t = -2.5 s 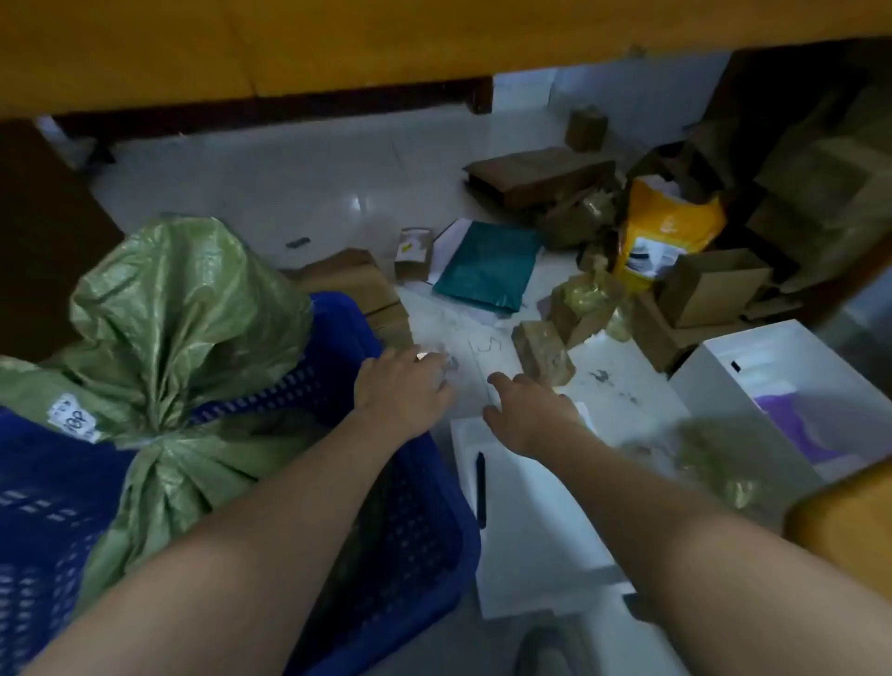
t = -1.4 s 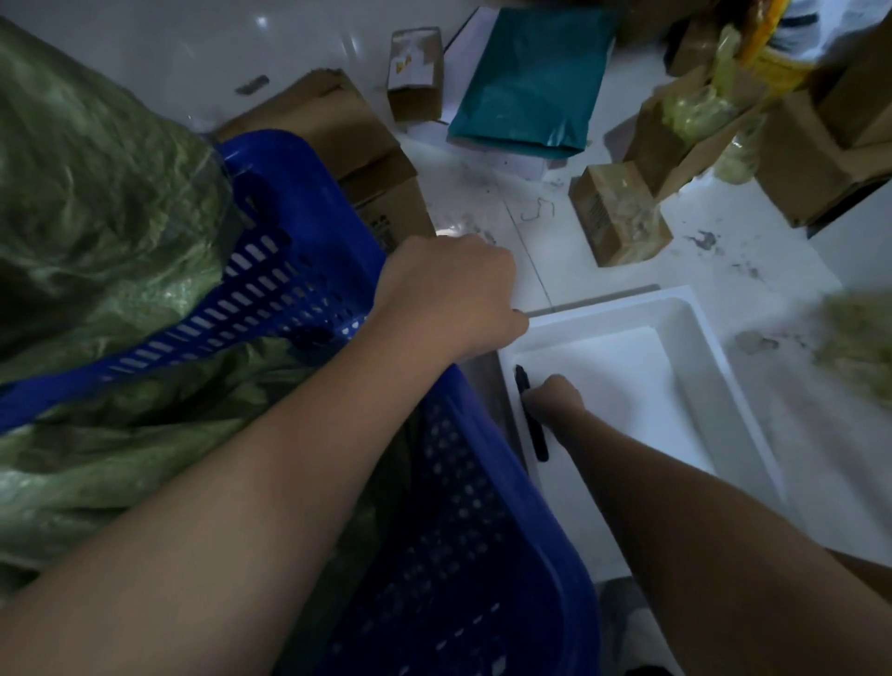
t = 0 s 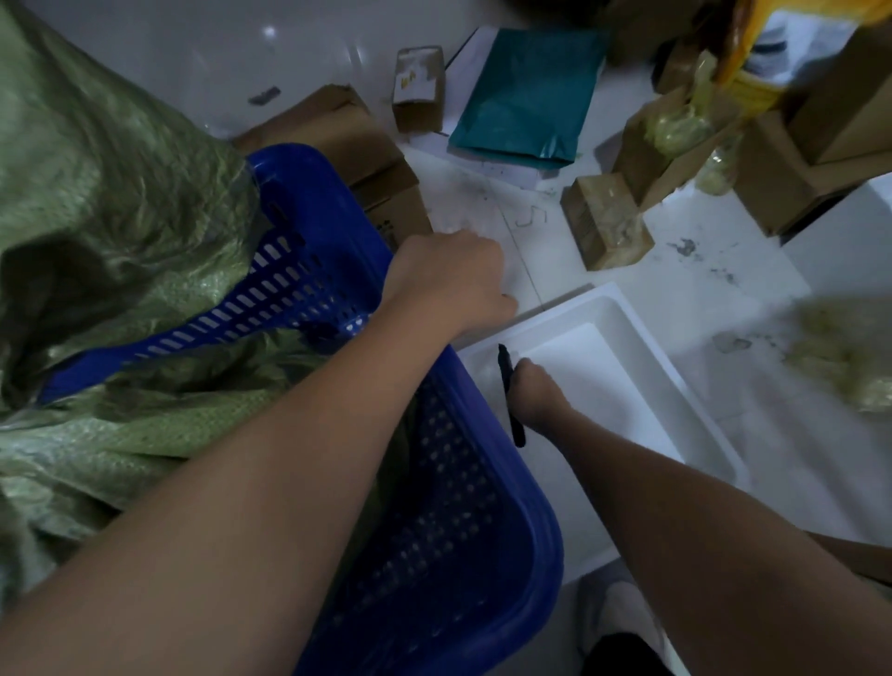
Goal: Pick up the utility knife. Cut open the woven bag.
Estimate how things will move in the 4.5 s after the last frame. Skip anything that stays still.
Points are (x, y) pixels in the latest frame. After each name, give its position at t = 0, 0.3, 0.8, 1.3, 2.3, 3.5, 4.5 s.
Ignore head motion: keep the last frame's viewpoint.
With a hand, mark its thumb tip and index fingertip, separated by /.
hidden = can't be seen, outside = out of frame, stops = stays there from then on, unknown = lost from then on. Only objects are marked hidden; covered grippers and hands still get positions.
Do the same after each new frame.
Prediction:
black utility knife: (511, 396) (512, 328) (322, 227) outside outside outside hidden
green woven bag: (125, 376) (125, 376) (125, 376) (169, 384) (170, 400) (185, 382) (208, 417)
white plastic tray: (592, 418) (601, 475) stops
left hand: (506, 285)/(482, 291) (481, 230)/(475, 240) (296, 283)/(300, 256) outside outside/(12, 497) outside/(60, 461) outside/(53, 453)
right hand: (517, 382)/(513, 389) (510, 330)/(517, 332) (401, 251)/(383, 232) (84, 525)/(32, 480) outside outside (1, 524)/outside

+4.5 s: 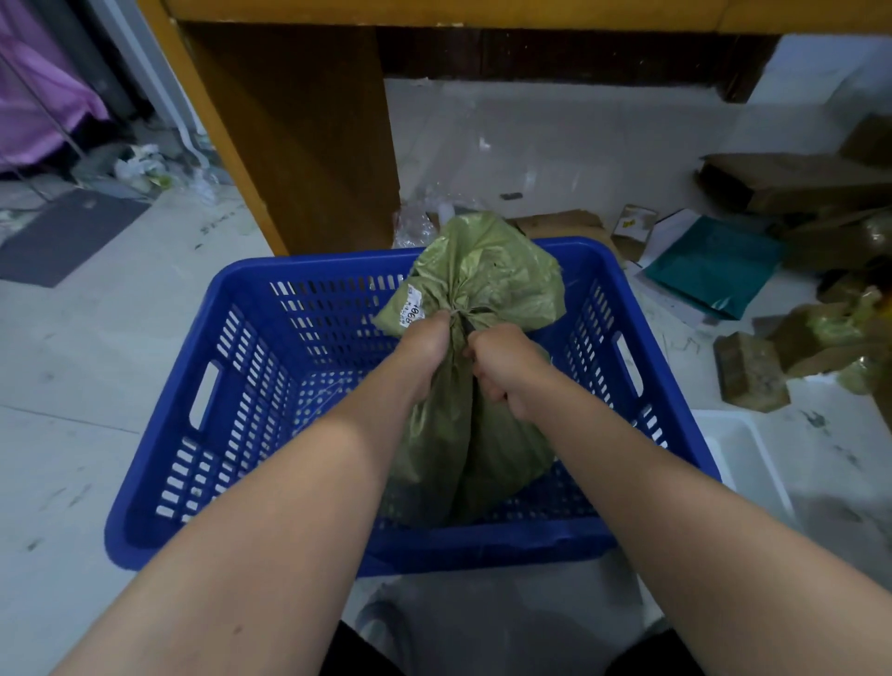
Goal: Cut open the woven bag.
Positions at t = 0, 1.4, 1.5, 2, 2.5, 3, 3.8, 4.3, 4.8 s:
black utility knife: hidden (470, 363) (472, 361) (488, 356) (482, 330) (481, 326) (521, 304) (479, 255) (527, 201)
green woven bag: (467, 362) (468, 368) (467, 369) (465, 359) (475, 357) (477, 369) (467, 382) (456, 353) (449, 338)
left hand: (443, 311)/(459, 333) (431, 312)/(455, 334) (435, 316)/(456, 336) (435, 317)/(458, 334) (443, 309)/(462, 328) (429, 324)/(454, 336) (369, 366)/(318, 353) (493, 357)/(491, 330) (423, 241)/(422, 263)
right hand: (477, 345)/(471, 354) (461, 339)/(461, 348) (465, 336)/(462, 342) (487, 326)/(481, 337) (481, 295)/(469, 307) (478, 334)/(471, 301) (484, 320)/(494, 315) (445, 293)/(461, 288) (476, 258)/(498, 225)

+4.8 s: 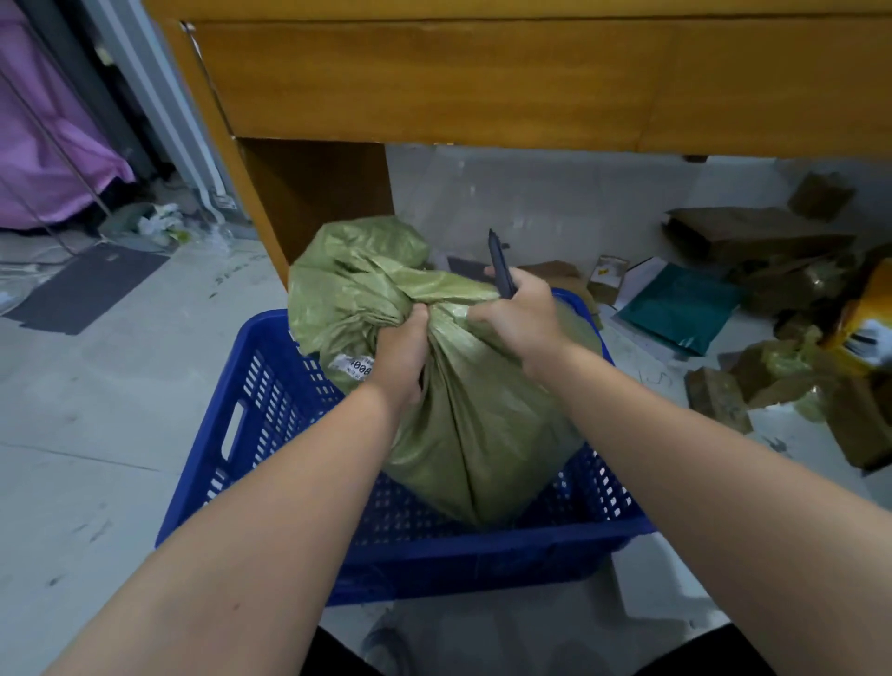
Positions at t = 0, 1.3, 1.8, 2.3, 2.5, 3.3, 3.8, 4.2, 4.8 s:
black utility knife: (503, 272) (467, 209) (479, 197) (595, 204) (602, 209) (557, 199) (516, 263) (538, 162) outside
green woven bag: (446, 376) (450, 359) (475, 377) (476, 330) (450, 329) (481, 375) (468, 364) (458, 321) (509, 308)
left hand: (424, 300)/(423, 316) (357, 295)/(330, 314) (484, 290)/(471, 260) (448, 233)/(453, 219) (409, 237)/(410, 223) (475, 260)/(466, 258) (436, 194)/(424, 211) (410, 142)/(376, 115) (467, 209)/(420, 131)
right hand: (466, 315)/(483, 289) (470, 229)/(473, 242) (466, 229)/(486, 238) (543, 250)/(608, 251) (569, 260)/(591, 261) (501, 225)/(508, 230) (518, 280)/(518, 288) (519, 186)/(518, 187) outside

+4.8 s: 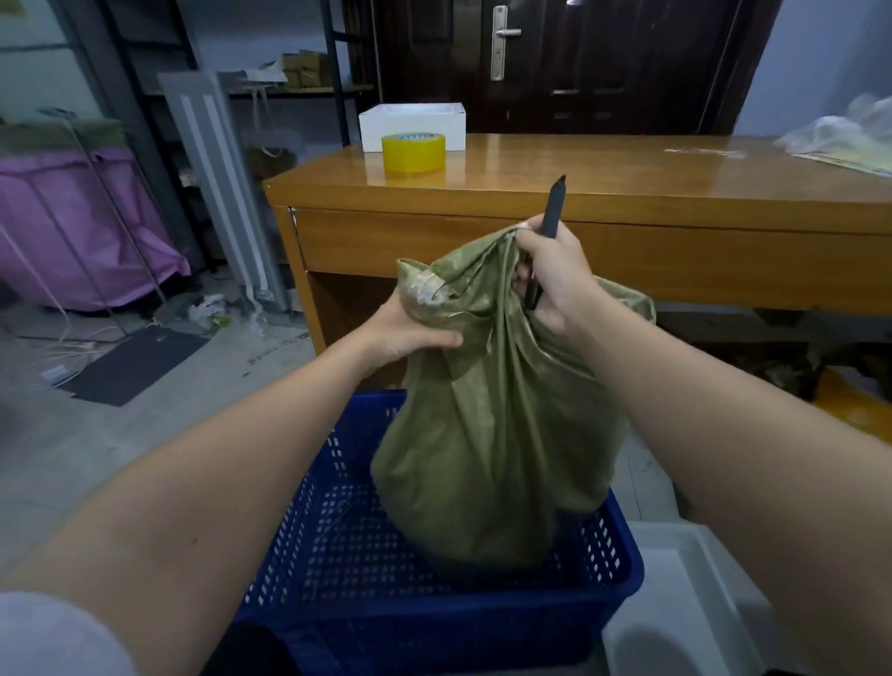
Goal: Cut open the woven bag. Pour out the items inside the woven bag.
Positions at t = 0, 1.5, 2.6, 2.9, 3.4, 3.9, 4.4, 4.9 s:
black utility knife: (546, 240) (618, 203) (569, 272) (561, 285) (528, 349) (544, 377) (559, 403) (573, 428)
green woven bag: (495, 404) (506, 336) (496, 389) (483, 376) (442, 373) (435, 375) (455, 383) (435, 384)
left hand: (469, 343)/(440, 286) (467, 289)/(476, 284) (496, 362)/(502, 330) (464, 336)/(474, 333) (426, 311)/(427, 312) (408, 319)/(422, 323) (339, 357)/(345, 354) (342, 364)/(369, 374)
right hand: (521, 236)/(526, 237) (567, 191)/(568, 195) (509, 273)/(519, 271) (507, 292)/(528, 282) (501, 385)/(498, 368) (471, 380)/(478, 370) (567, 309)/(570, 318) (523, 383)/(529, 385)

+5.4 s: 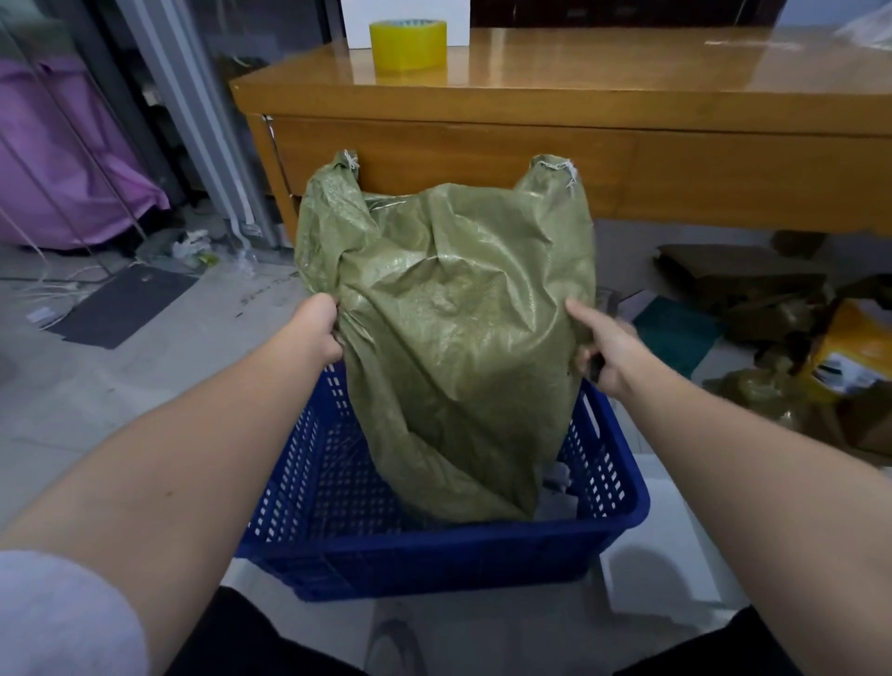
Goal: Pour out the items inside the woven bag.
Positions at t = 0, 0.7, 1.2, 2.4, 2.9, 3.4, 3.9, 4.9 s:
black utility knife: (596, 362) hidden hidden (608, 314) (597, 274) (484, 306) (518, 283) (536, 362)
green woven bag: (453, 334) (445, 321) (457, 403) (489, 433) (430, 383) (448, 386) (458, 390) (450, 383)
left hand: (349, 301)/(369, 302) (266, 290)/(250, 287) (280, 357)/(292, 356) (491, 413)/(492, 375) (437, 289)/(451, 288) (446, 294)/(452, 305) (467, 273)/(450, 276) (459, 297)/(430, 268)
right hand: (558, 305)/(562, 319) (589, 290)/(588, 288) (626, 326)/(631, 322) (577, 329)/(578, 323) (558, 290)/(570, 280) (439, 351)/(471, 284) (484, 307)/(495, 303) (507, 295)/(505, 308)

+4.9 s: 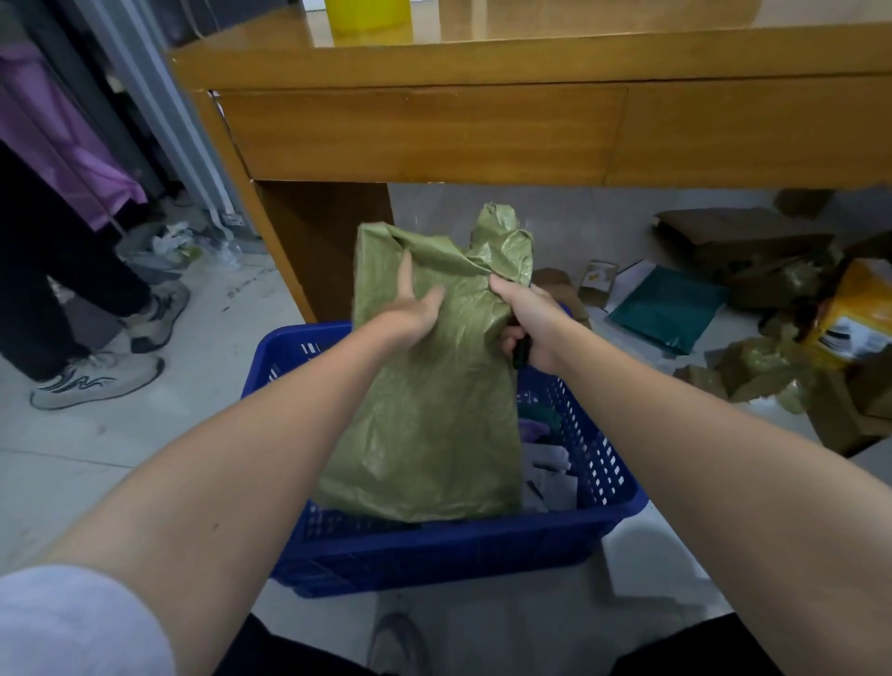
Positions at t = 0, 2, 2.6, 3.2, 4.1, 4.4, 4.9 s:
black utility knife: (523, 348) (547, 382) (463, 295) (492, 293) (551, 334) (524, 306) (552, 284)
green woven bag: (432, 376) (353, 267) (425, 343) (425, 362) (469, 325) (464, 330) (482, 310)
left hand: (436, 282)/(405, 252) (320, 301)/(315, 274) (387, 265)/(420, 287) (371, 285)/(391, 301) (457, 321)/(452, 309) (449, 320)/(436, 315) (471, 295)/(447, 300)
right hand: (487, 278)/(487, 292) (515, 358)/(521, 365) (415, 289)/(456, 274) (437, 317)/(480, 298) (500, 289)/(510, 309) (458, 306)/(511, 314) (493, 301)/(515, 305)

